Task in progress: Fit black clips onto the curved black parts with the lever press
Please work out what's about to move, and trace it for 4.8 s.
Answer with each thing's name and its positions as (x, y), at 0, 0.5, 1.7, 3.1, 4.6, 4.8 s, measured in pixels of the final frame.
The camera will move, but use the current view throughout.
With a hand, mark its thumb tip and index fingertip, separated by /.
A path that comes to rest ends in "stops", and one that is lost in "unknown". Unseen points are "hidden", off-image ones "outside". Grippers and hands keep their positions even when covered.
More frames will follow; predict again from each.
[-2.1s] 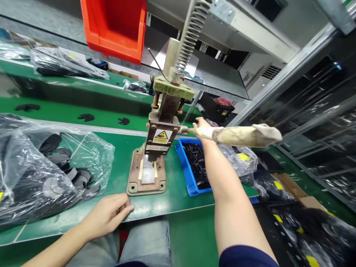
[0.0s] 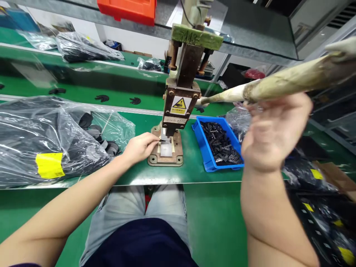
cream-wrapped press lever: (273, 85) (218, 131) (209, 135) (210, 136) (209, 132) (209, 132)
curved black part: hidden hidden (100, 115) (136, 134) (165, 138) (165, 138)
left hand: (157, 143)/(159, 142) (160, 142)/(165, 142) (98, 119)/(94, 116) (136, 138)/(133, 135) (148, 129)/(146, 132) (119, 131)/(111, 127)
right hand: (259, 130)/(273, 93) (223, 156)/(219, 160) (207, 168)/(206, 170) (203, 163)/(206, 162) (205, 160)/(206, 167) (206, 159)/(207, 167)

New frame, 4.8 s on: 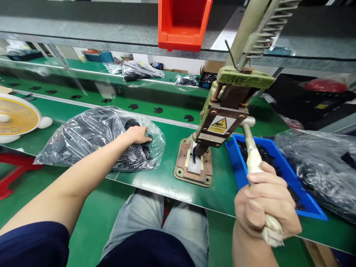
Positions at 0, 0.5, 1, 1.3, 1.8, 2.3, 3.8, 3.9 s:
cream-wrapped press lever: (255, 161) (255, 161) (253, 161) (254, 162) (254, 162) (254, 161) outside outside
curved black part: (194, 154) (194, 154) (194, 154) (194, 154) (194, 154) (194, 154) (185, 179) (184, 180)
curved black part: hidden (168, 138) (185, 151) (183, 151) (187, 152) (188, 152) (176, 176) (175, 176)
left hand: (152, 139)/(147, 135) (171, 145)/(167, 144) (192, 149)/(182, 150) (189, 152)/(182, 151) (193, 152)/(184, 151) (193, 155)/(184, 152) (184, 179)/(173, 178) (182, 176)/(173, 174)
right hand: (252, 196)/(250, 206) (252, 196)/(251, 206) (249, 198)/(250, 207) (252, 198)/(250, 207) (252, 199)/(250, 206) (254, 197)/(251, 207) (185, 184)/(183, 181) (185, 185)/(183, 181)

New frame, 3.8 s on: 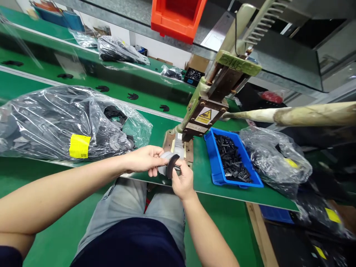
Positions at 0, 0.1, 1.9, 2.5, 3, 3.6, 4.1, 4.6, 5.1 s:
cream-wrapped press lever: (289, 116) (289, 116) (289, 116) (289, 116) (289, 116) (289, 116) (289, 116) (253, 135) (230, 145)
small black clip: hidden hidden hidden (231, 159) (198, 171) (185, 174) (176, 146) hidden hidden
left hand: (173, 163)/(162, 163) (171, 160)/(162, 159) (160, 175)/(156, 178) (161, 176)/(156, 178) (181, 177)/(183, 171) (182, 178)/(185, 171) (172, 147)/(174, 147) (175, 145)/(179, 146) (153, 126)/(152, 127)

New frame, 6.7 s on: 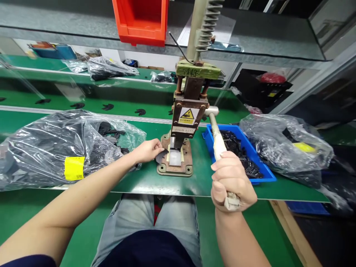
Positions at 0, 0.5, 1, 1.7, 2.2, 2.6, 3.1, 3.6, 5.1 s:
cream-wrapped press lever: (220, 147) (219, 147) (219, 147) (222, 145) (220, 144) (220, 145) (220, 146) (221, 146) (282, 95)
curved black part: (161, 156) (165, 149) (171, 149) (172, 148) (171, 146) (171, 146) (171, 146) (171, 146) (169, 172)
curved black part: hidden hidden hidden hidden (118, 131) (128, 129) (166, 146) (167, 147) (164, 178)
left hand: (164, 149)/(160, 149) (167, 152)/(161, 155) (176, 147)/(168, 149) (175, 150)/(172, 150) (121, 130)/(120, 126) (134, 129)/(128, 131) (170, 145)/(165, 147) (171, 147)/(165, 147) (169, 169)/(155, 175)
right hand: (216, 180)/(217, 187) (215, 181)/(216, 187) (216, 181)/(216, 187) (212, 176)/(217, 186) (214, 176)/(218, 184) (216, 178)/(217, 185) (215, 178)/(216, 186) (217, 179)/(219, 187) (170, 180)/(167, 178)

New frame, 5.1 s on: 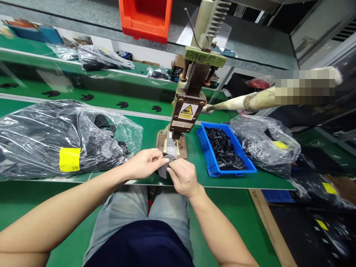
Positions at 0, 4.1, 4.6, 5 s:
left hand: (168, 160)/(155, 166) (155, 174)/(150, 170) (155, 179)/(150, 174) (154, 176)/(148, 174)

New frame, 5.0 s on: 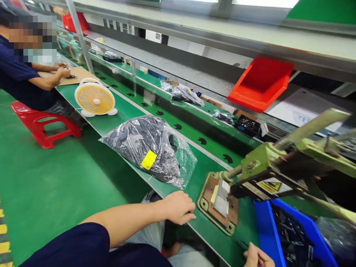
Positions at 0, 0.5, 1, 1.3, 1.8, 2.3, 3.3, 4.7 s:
cream-wrapped press lever: (328, 205) (328, 205) (328, 205) (328, 205) (328, 205) outside (293, 239) (292, 237)
small black clip: hidden (223, 246) (215, 254) (214, 253) (217, 199) hidden hidden hidden
curved black part: hidden hidden hidden hidden hidden hidden (177, 167) (189, 181)
left hand: (194, 220)/(188, 213) (201, 227)/(197, 223) (212, 256)/(211, 249) (215, 252)/(208, 250) (217, 202)/(214, 200) (221, 198)/(221, 199) (175, 168)/(180, 164) (186, 184)/(189, 180)

